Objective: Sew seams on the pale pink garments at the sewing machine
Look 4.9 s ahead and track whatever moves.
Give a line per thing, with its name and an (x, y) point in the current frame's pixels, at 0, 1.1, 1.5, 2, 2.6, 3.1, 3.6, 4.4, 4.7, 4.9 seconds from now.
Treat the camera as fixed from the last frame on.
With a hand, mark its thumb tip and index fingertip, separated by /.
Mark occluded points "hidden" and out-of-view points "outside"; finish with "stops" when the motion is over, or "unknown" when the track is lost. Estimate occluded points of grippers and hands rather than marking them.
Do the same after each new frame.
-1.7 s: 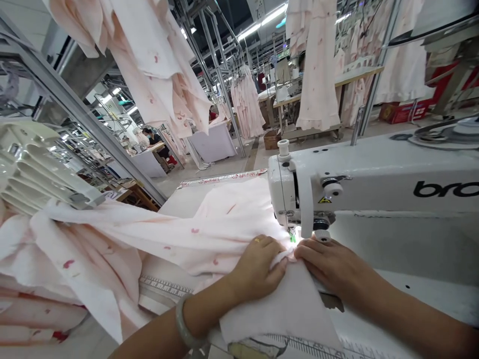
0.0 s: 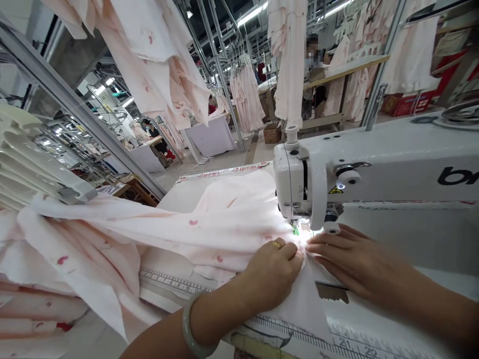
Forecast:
long pale pink printed garment: (221, 227) (218, 222) (214, 223) (212, 219) (209, 221) (210, 218) stops
left hand: (290, 262)/(298, 260) (287, 242)/(294, 246) (285, 257)/(293, 258) (288, 255)/(293, 253) (285, 254)/(286, 257) (285, 248)/(292, 245) (294, 245)/(290, 248) (292, 246)/(293, 249) (294, 246)/(298, 249) (293, 247)/(294, 252)
right hand: (320, 257)/(303, 255) (320, 252)/(306, 254) (320, 289)/(301, 299) (317, 293)/(293, 272) (317, 293)/(301, 289) (321, 280)/(299, 271) (310, 279)/(303, 272) (311, 269)/(291, 250) (311, 269)/(289, 252) (314, 267)/(300, 264)

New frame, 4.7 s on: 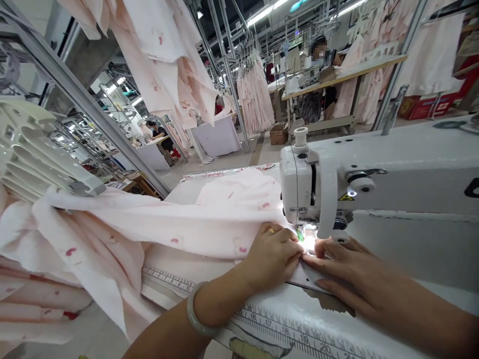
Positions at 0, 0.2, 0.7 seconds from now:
right hand: (315, 277)/(293, 258) (319, 276)/(304, 271) (321, 267)/(299, 252)

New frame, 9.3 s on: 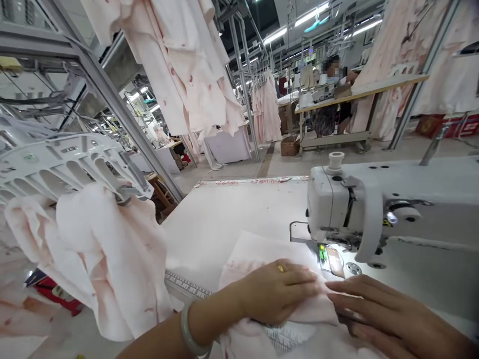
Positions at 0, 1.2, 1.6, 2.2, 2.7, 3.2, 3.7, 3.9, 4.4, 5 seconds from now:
small curved pale pink fabric piece: (266, 274) (262, 263) (262, 261) (261, 257) (261, 258) (262, 256) (258, 257) (258, 260) (266, 286) (258, 283)
left hand: (305, 301)/(327, 298) (308, 267)/(323, 267) (315, 274)/(328, 278) (305, 266)/(324, 274) (312, 274)/(326, 274) (307, 261)/(320, 260) (302, 257)/(321, 257) (307, 255)/(319, 253) (294, 251)/(298, 238) outside/(313, 358)

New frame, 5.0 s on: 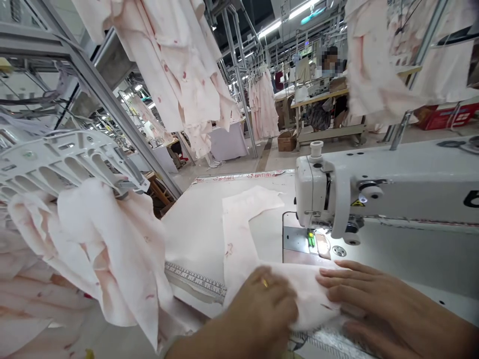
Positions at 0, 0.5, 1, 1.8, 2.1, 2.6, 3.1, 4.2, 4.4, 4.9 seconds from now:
small curved pale pink fabric piece: (251, 267) (252, 272) (251, 263) (250, 259) (253, 255) (255, 256) (255, 254) (254, 244) stops
left hand: (298, 333)/(299, 329) (308, 298)/(329, 287) (311, 297)/(325, 288) (305, 279)/(319, 272) (303, 263)/(315, 259) (302, 263)/(318, 259) (303, 256)/(313, 256) (302, 253)/(310, 251) (296, 246)/(309, 245) (288, 233)/(294, 227)
right hand: (348, 322)/(325, 292) (354, 329)/(324, 290) (348, 328)/(319, 298) (327, 290)/(311, 261) (327, 280)/(309, 245) (332, 280)/(311, 254) unknown

